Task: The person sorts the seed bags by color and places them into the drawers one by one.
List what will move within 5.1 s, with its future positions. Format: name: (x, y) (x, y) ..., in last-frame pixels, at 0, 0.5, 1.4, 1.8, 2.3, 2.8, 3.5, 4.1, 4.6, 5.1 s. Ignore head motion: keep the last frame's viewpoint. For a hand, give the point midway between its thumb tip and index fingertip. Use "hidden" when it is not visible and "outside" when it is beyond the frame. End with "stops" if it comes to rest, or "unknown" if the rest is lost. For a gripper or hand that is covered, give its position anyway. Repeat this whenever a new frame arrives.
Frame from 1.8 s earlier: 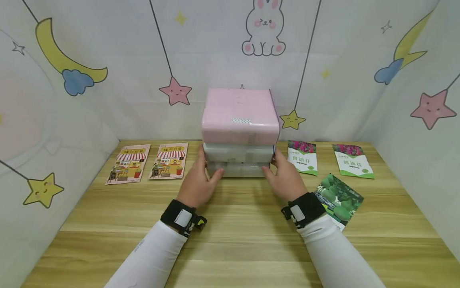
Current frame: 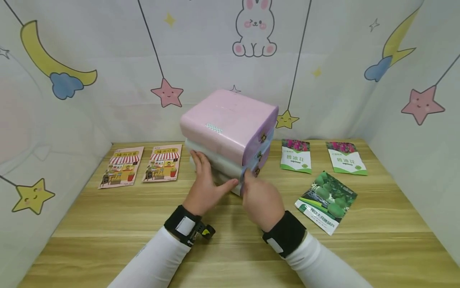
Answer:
pink three-drawer storage box: (229, 138) (229, 140) (240, 142) (241, 139) (241, 137) (242, 135) stops
purple drawer with ring pull: hidden (251, 173) (246, 183) (242, 181) (241, 176) (242, 174) stops
left hand: (214, 164) (211, 164) (208, 161) (208, 156) (206, 151) (207, 149) stops
right hand: (241, 179) (242, 174) (271, 151) (270, 155) (269, 156) (270, 161) (238, 180) stops

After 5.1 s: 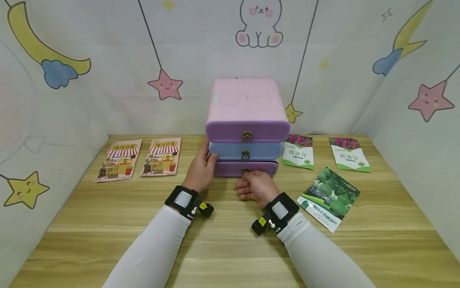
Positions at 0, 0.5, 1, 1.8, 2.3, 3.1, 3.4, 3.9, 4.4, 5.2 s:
purple drawer with ring pull: (246, 168) (246, 169) (246, 171) (246, 173) (246, 175) (247, 179) (246, 181) (245, 182) (246, 184) (247, 186)
right hand: (239, 176) (240, 177) (240, 181) (240, 187) (242, 191) (245, 199) (245, 202) (244, 205) (245, 209) (247, 213)

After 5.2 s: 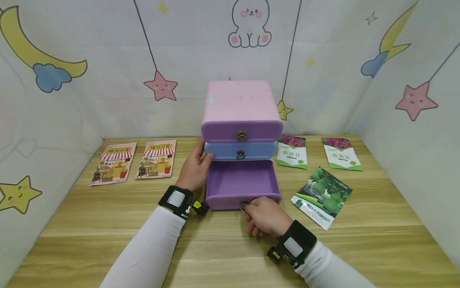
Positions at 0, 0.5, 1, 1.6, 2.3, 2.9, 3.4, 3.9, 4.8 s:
left hand: (207, 142) (206, 143) (206, 143) (206, 144) (206, 144) (206, 144) (206, 143) (200, 144) (190, 154)
right hand: (243, 213) (243, 214) (242, 216) (267, 192) (326, 166) (331, 188) stops

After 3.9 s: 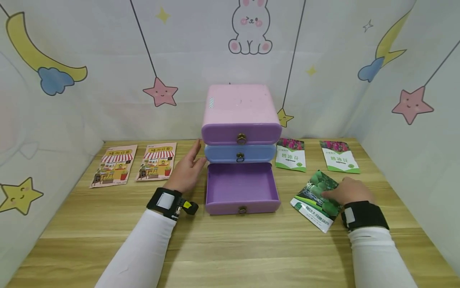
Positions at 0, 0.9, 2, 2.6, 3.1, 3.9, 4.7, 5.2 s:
dark green gourd seed bag: (319, 200) (321, 201) (322, 203) (320, 188) (320, 173) (307, 180) (271, 188) (257, 189)
left hand: (200, 146) (190, 156) (192, 160) (192, 161) (194, 159) (202, 157) (220, 163) (233, 170)
right hand: (327, 191) (328, 191) (327, 188) (334, 163) (332, 152) (312, 152) (280, 159) (269, 161)

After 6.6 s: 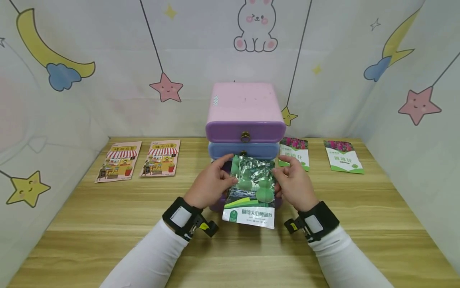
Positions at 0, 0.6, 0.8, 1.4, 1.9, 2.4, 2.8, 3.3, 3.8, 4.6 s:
dark green gourd seed bag: (252, 191) (245, 194) (244, 194) (240, 193) (239, 190) (239, 187) (239, 185) (241, 180) stops
left hand: (232, 166) (230, 170) (229, 174) (226, 176) (224, 174) (223, 171) (223, 170) (224, 168) (223, 167) (220, 166)
right hand: (272, 162) (287, 156) (291, 157) (289, 160) (288, 164) stops

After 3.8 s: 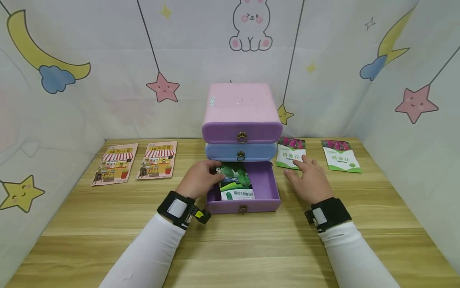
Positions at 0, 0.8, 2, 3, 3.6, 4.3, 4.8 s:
left hand: (220, 169) (217, 167) (202, 148) (209, 145) stops

